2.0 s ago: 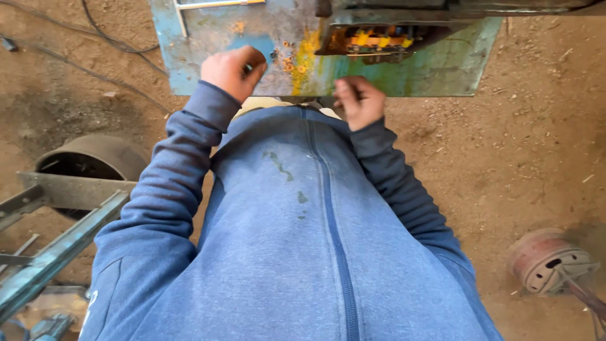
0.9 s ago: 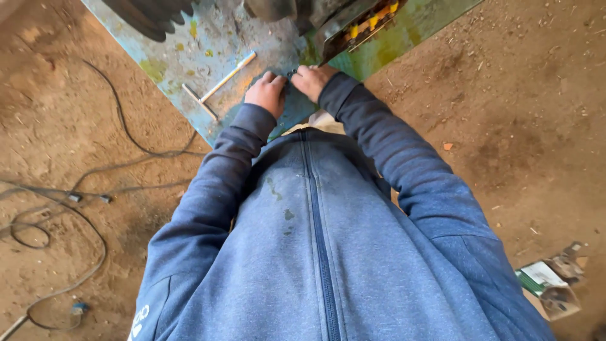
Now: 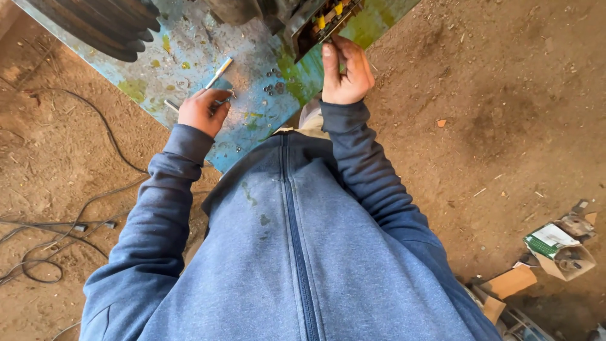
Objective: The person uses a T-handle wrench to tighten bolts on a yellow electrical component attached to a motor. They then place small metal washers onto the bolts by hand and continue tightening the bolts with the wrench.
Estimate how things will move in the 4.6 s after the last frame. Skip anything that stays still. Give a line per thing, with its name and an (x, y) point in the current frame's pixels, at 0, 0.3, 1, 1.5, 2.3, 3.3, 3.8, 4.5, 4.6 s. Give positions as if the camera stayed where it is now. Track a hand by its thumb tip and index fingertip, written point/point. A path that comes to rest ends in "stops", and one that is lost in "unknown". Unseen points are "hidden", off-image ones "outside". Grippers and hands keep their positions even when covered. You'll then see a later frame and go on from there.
small metal nut: hidden hidden hidden hidden (276, 91) (353, 31) (358, 27) hidden hidden
left hand: (227, 106)/(227, 96) (228, 106)/(228, 97) (241, 104)/(235, 90) (265, 100)/(264, 89) (277, 98)/(273, 95) (285, 119)/(287, 101) (280, 117)/(281, 103) stops
right hand: (328, 46)/(336, 40) (345, 46)/(330, 62) (327, 76)/(327, 77) (323, 78)/(318, 77) (283, 100)/(280, 86) (346, 36)/(357, 34) (356, 28)/(370, 21) (376, 28)/(362, 34) (377, 34)/(369, 28)

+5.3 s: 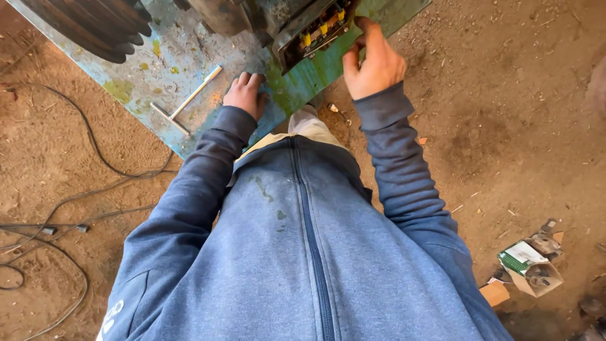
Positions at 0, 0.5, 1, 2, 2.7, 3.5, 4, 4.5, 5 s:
metal T-handle socket wrench: (195, 94) (195, 94) (195, 94) (195, 94) (195, 94) (212, 104) (215, 104) (298, 120) (319, 115)
small metal nut: hidden hidden hidden (302, 93) (347, 48) hidden hidden hidden hidden
left hand: (262, 96)/(262, 77) (252, 91)/(256, 79) (256, 86)/(256, 72) (292, 102)/(286, 87) (289, 124)/(291, 116) (221, 111)/(213, 103) (220, 118)/(211, 110) (315, 112)/(310, 99) (317, 86)/(326, 74)
right hand: (355, 48)/(356, 19) (349, 53)/(351, 26) (341, 79)/(340, 68) (309, 94)/(311, 84) (351, 51)/(353, 46) (350, 72)/(347, 69) (337, 106)/(336, 107) (332, 132)/(320, 135) (344, 123)/(335, 131)

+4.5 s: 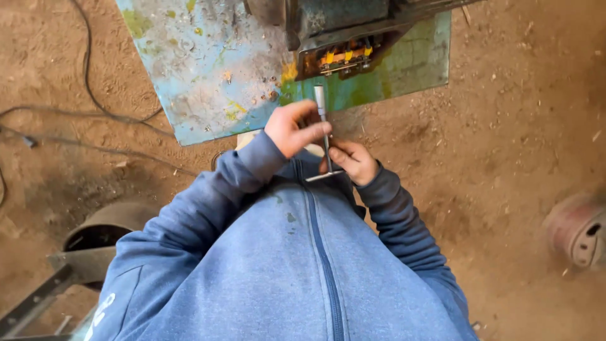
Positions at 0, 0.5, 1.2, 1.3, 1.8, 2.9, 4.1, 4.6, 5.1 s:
metal T-handle socket wrench: (325, 131) (343, 133) (339, 135) (342, 138) (339, 146) (330, 147) (351, 140) (353, 139) (343, 137)
left hand: (326, 130)/(325, 117) (337, 108)/(346, 101) (332, 105)/(339, 105) (335, 109)/(341, 108) (337, 130)/(334, 126) (318, 128)/(327, 122) (333, 122)/(348, 112) (349, 125)/(344, 119) (331, 124)/(336, 118)
right hand: (333, 152)/(319, 151) (345, 148)/(334, 153) (345, 185)/(373, 163) (341, 180)/(358, 167) (343, 194)/(352, 192) (338, 171)/(313, 168) (346, 164)/(347, 151) (341, 170)/(375, 176) (352, 189)/(373, 169)

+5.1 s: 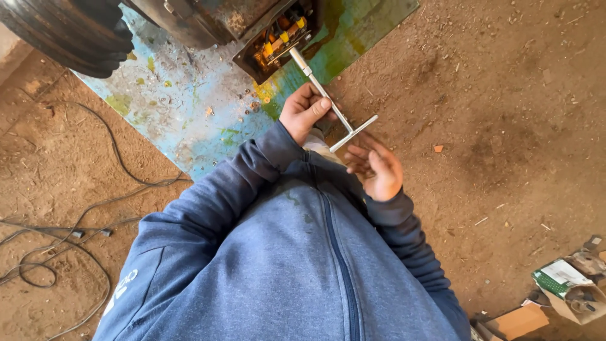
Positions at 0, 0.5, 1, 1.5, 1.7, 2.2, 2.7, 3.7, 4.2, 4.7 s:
metal T-handle socket wrench: (323, 93) (322, 93) (326, 88) (326, 83) (326, 86) (338, 94) (333, 93) (329, 93) (327, 88) (328, 86)
left hand: (327, 99)/(331, 93) (330, 99)/(337, 89) (338, 93)/(337, 90) (333, 89)/(338, 82) (330, 86)/(335, 80) (339, 92)/(342, 91) (324, 78)/(331, 79) (316, 71)/(324, 50) (309, 68)/(321, 46) (315, 78)/(328, 61)
right hand: (371, 153)/(386, 127) (356, 136)/(348, 133) (344, 140)/(359, 123) (358, 129)/(376, 107) (354, 129)/(356, 127) (346, 126)/(354, 115) (359, 135)/(356, 106) (338, 123)/(344, 104) (344, 116)/(345, 91) (348, 113)/(336, 110)

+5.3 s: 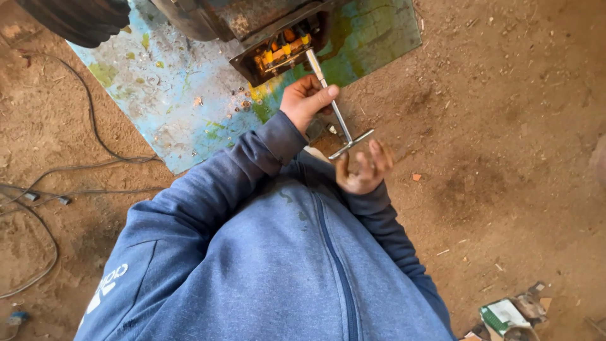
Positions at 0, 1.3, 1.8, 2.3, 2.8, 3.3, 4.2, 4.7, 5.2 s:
metal T-handle socket wrench: (329, 96) (328, 92) (348, 95) (340, 96) (347, 93) (348, 100) (354, 93) (354, 87) (356, 83)
left hand: (335, 89)/(331, 92) (334, 102)/(341, 99) (348, 104)/(351, 104) (344, 93)/(345, 94) (348, 102)/(354, 100) (358, 104)/(356, 107) (356, 88)/(362, 94) (357, 87)/(360, 91) (363, 81)/(373, 84)
right hand: (349, 153)/(373, 142) (377, 145)/(355, 145) (377, 130)/(372, 125) (365, 143)/(369, 130) (374, 134)/(361, 146) (347, 141)/(368, 127) (375, 132)/(365, 134) (361, 140)/(374, 130) (374, 125)/(374, 128)

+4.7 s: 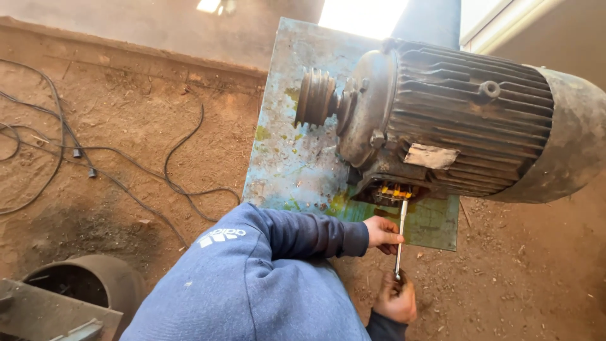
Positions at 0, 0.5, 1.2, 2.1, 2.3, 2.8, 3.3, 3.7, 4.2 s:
metal T-handle socket wrench: (401, 237) (403, 235) (397, 229) (393, 225) (392, 228) (397, 236) (386, 236) (370, 236) (341, 238)
left hand: (402, 238)/(400, 242) (407, 237)/(410, 244) (400, 230)/(400, 234) (398, 216)/(396, 217) (390, 215)/(391, 218) (373, 179)/(371, 182) (364, 175)/(370, 175) (369, 172)/(363, 172) (363, 196)/(353, 179)
right hand: (389, 275)/(399, 275) (406, 270)/(398, 274) (404, 261)/(384, 261) (399, 252)/(383, 254) (397, 252)/(379, 255) (396, 259)/(381, 257) (388, 257)/(376, 257) (372, 253)/(366, 256) (347, 245)/(343, 249)

